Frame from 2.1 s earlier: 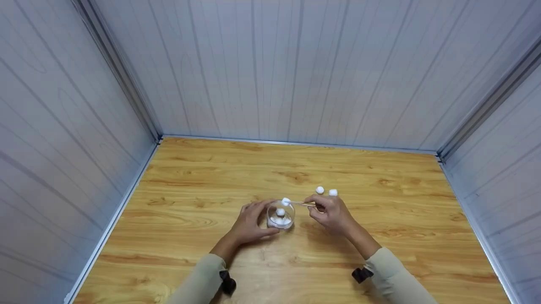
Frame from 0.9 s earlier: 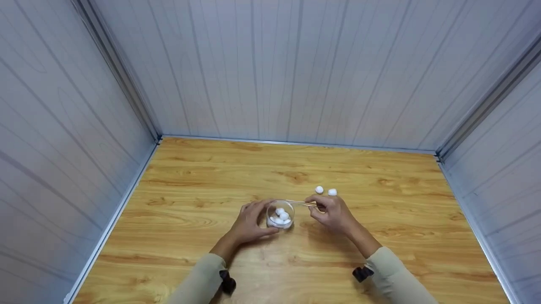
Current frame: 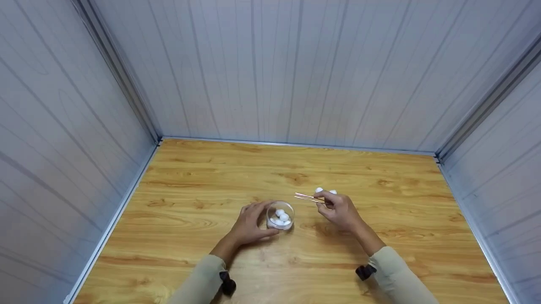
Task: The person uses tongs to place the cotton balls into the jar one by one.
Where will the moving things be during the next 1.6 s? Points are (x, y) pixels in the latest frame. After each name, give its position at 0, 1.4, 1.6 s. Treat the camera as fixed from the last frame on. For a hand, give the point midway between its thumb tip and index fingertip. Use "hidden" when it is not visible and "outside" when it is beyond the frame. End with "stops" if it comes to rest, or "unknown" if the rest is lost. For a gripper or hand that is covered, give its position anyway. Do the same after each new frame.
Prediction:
wooden tongs: (312, 198) (329, 189) (331, 190)
right hand: (313, 199) (329, 192) (330, 191)

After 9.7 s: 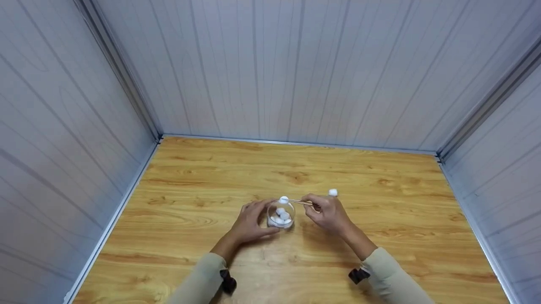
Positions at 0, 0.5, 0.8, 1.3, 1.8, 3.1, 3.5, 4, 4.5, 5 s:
wooden tongs: (302, 203) (299, 205) (298, 205) (298, 206) (299, 204) (312, 205) (313, 208) (318, 208) (329, 202) (347, 200)
white cotton ball: (284, 200) (281, 203) (280, 206) (280, 206) (280, 206) (289, 211) stops
right hand: (301, 203) (298, 205) (298, 205) (297, 207) (298, 204) (311, 205) (313, 208) (318, 209) (330, 202) (346, 200)

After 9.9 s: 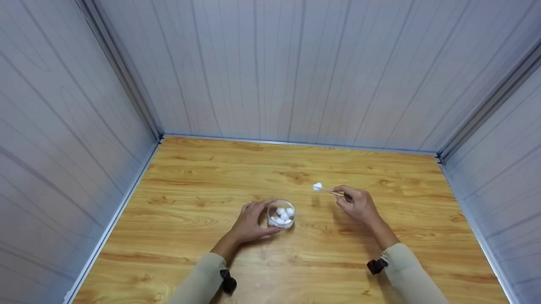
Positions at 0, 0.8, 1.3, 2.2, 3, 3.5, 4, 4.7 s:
wooden tongs: (333, 193) (320, 197) (313, 202) (303, 206) (304, 206) (309, 204) (318, 202) (320, 197)
white cotton ball: (318, 187) (304, 192) (296, 198) (284, 204) (275, 214) stops
right hand: (332, 192) (320, 198) (313, 203) (302, 207) (304, 206) (312, 205) (320, 204) (322, 200)

